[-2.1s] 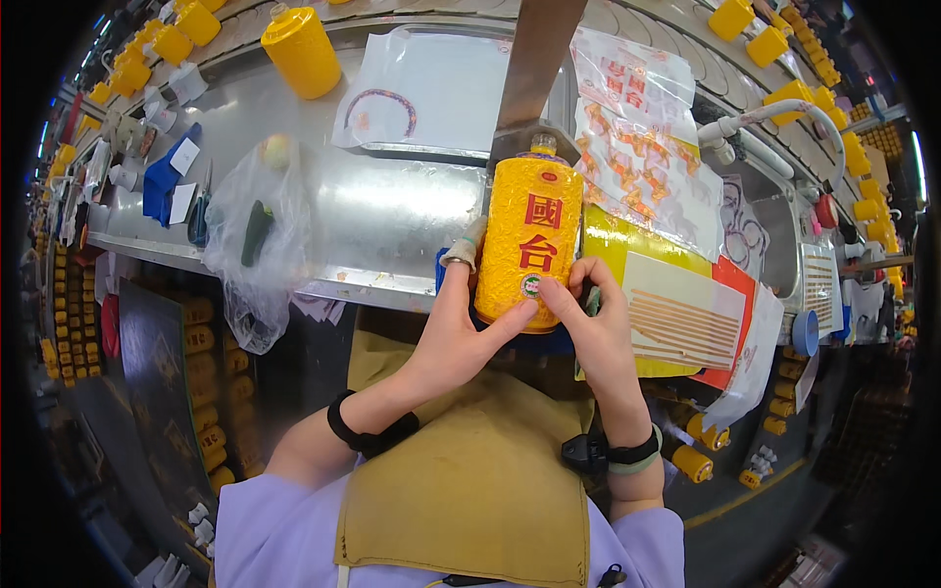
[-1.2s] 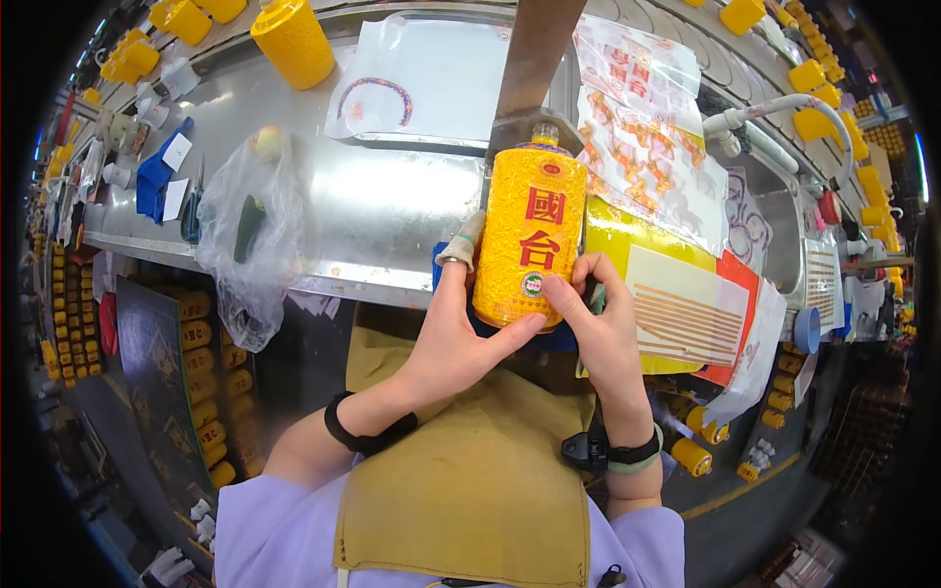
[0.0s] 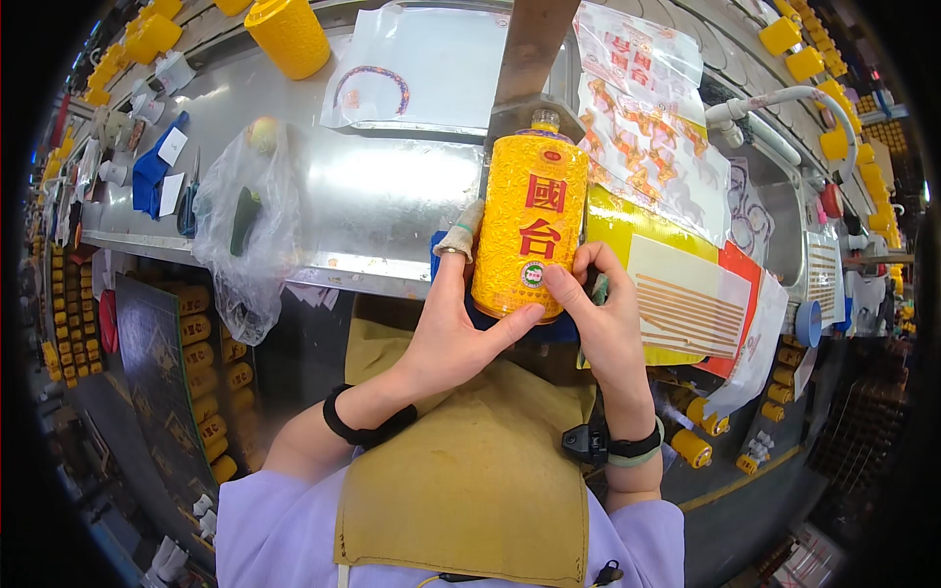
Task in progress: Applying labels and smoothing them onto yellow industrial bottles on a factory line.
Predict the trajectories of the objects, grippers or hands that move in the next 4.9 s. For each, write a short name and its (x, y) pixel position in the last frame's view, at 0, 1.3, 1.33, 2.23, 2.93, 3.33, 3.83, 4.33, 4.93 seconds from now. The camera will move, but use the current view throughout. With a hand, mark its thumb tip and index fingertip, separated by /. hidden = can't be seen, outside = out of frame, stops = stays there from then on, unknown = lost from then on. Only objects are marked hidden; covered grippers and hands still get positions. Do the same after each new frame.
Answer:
black and green squeegee: (597, 288) (559, 328) (556, 327) (537, 345) (598, 321) (588, 323) (568, 307) (564, 312) (643, 324)
left hand: (538, 310)/(484, 208) (501, 324)/(511, 290) (499, 320)/(511, 290) (498, 312)/(489, 272) (534, 298)/(483, 198) (519, 313)/(474, 205) (518, 311)/(500, 226) (500, 306)/(497, 227) (504, 302)/(515, 288)
right hand: (542, 270)/(572, 275) (582, 320)/(592, 296) (574, 318)/(582, 295) (547, 332)/(557, 315) (565, 310)/(583, 288) (602, 309)/(612, 279) (573, 346)/(563, 328) (558, 363)/(548, 342) (647, 328)/(676, 309)

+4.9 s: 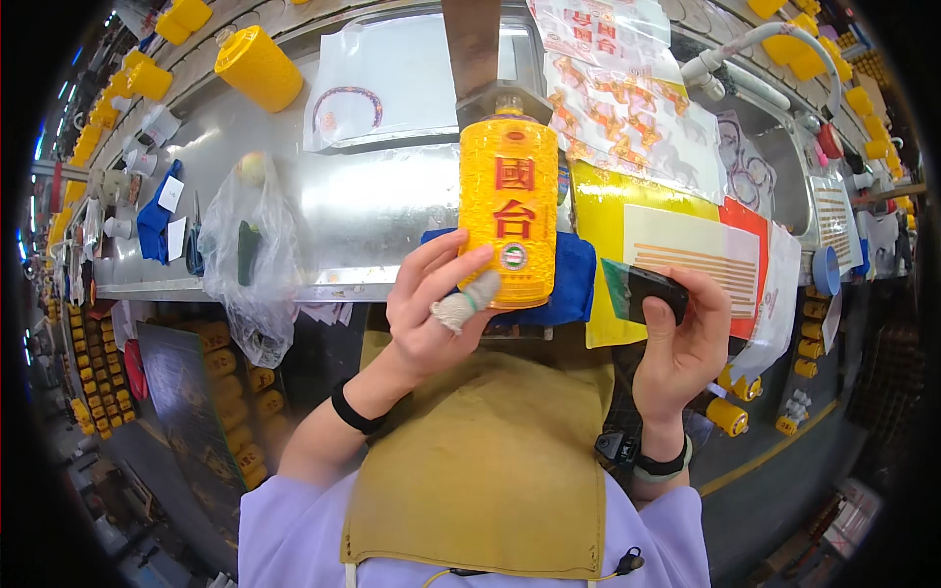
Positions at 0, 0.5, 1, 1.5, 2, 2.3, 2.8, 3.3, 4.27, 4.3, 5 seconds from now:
black and green squeegee: (640, 293) (611, 295) (551, 307) (573, 292) (514, 363) (610, 278) (557, 310) (603, 292) (596, 283) (597, 280) (575, 267)
left hand: (499, 292)/(503, 275) (503, 294)/(491, 246) (494, 293)/(476, 224) (494, 294)/(471, 223) (496, 293)/(480, 232) (499, 297)/(511, 286) (490, 296)/(486, 279) (490, 303)/(516, 294) (480, 297)/(491, 286) (479, 297)/(490, 285) (479, 302)/(479, 284)
right hand: (645, 296)/(671, 272) (629, 286)/(637, 255) (561, 340)/(545, 331) (580, 326)/(574, 307) (544, 375)/(526, 366) (621, 270)/(644, 250) (571, 288)/(579, 272) (620, 271)/(620, 260) (620, 261)/(612, 246) (619, 259)/(609, 244) (533, 281)/(561, 251)

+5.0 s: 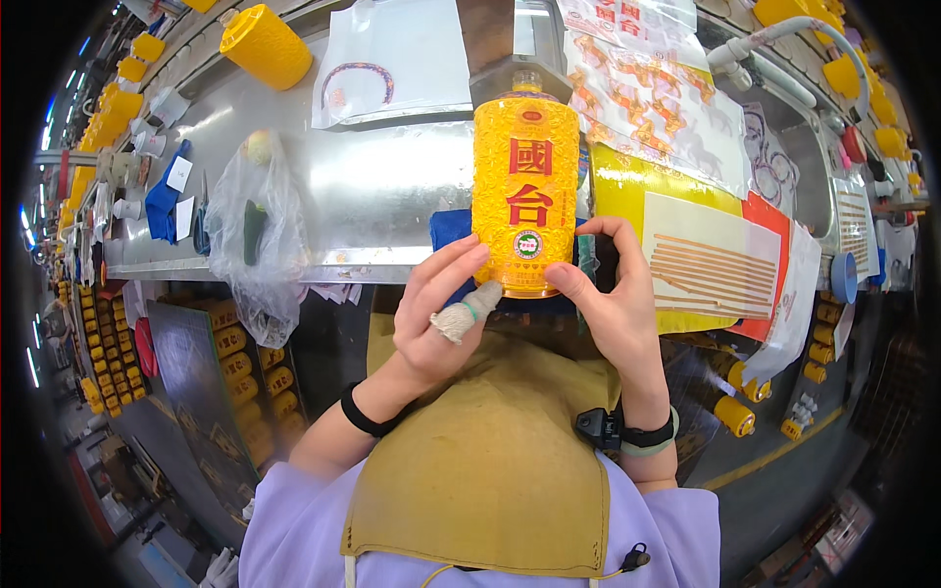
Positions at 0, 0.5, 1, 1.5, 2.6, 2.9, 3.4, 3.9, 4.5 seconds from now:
black and green squeegee: (591, 256) (605, 236) (537, 205) (548, 242) (518, 163) (545, 329) (629, 287) (644, 290) (717, 247)
left hand: (489, 288)/(489, 271) (489, 283)/(488, 268) (496, 283)/(486, 268) (507, 281)/(464, 203) (500, 280)/(466, 214) (496, 282)/(491, 261) (515, 287)/(534, 260) (559, 295)/(474, 180) (544, 288)/(481, 186)
right hand: (547, 269)/(577, 239) (619, 235)/(607, 176) (567, 223)/(548, 179) (574, 250)/(566, 231) (555, 205)/(534, 184) (558, 334)/(564, 315) (649, 274)/(651, 254) (669, 278)/(670, 256) (697, 234)/(704, 219)

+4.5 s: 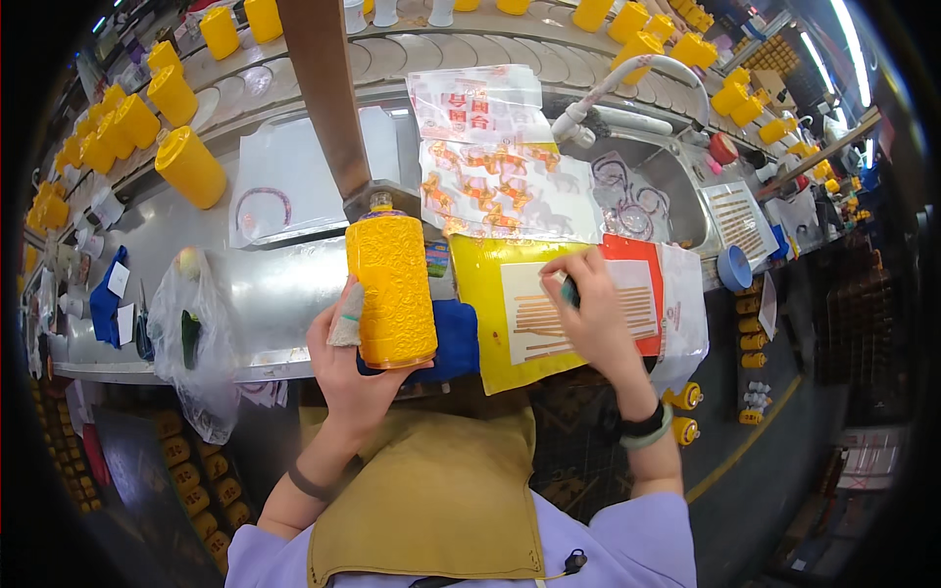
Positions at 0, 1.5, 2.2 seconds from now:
black and green squeegee: (569, 291) (612, 186) (546, 230)
orange horse decal: hidden (595, 189) (501, 223)
right hand: (548, 286)/(552, 272) (601, 185)/(610, 184) (536, 213)/(524, 206)

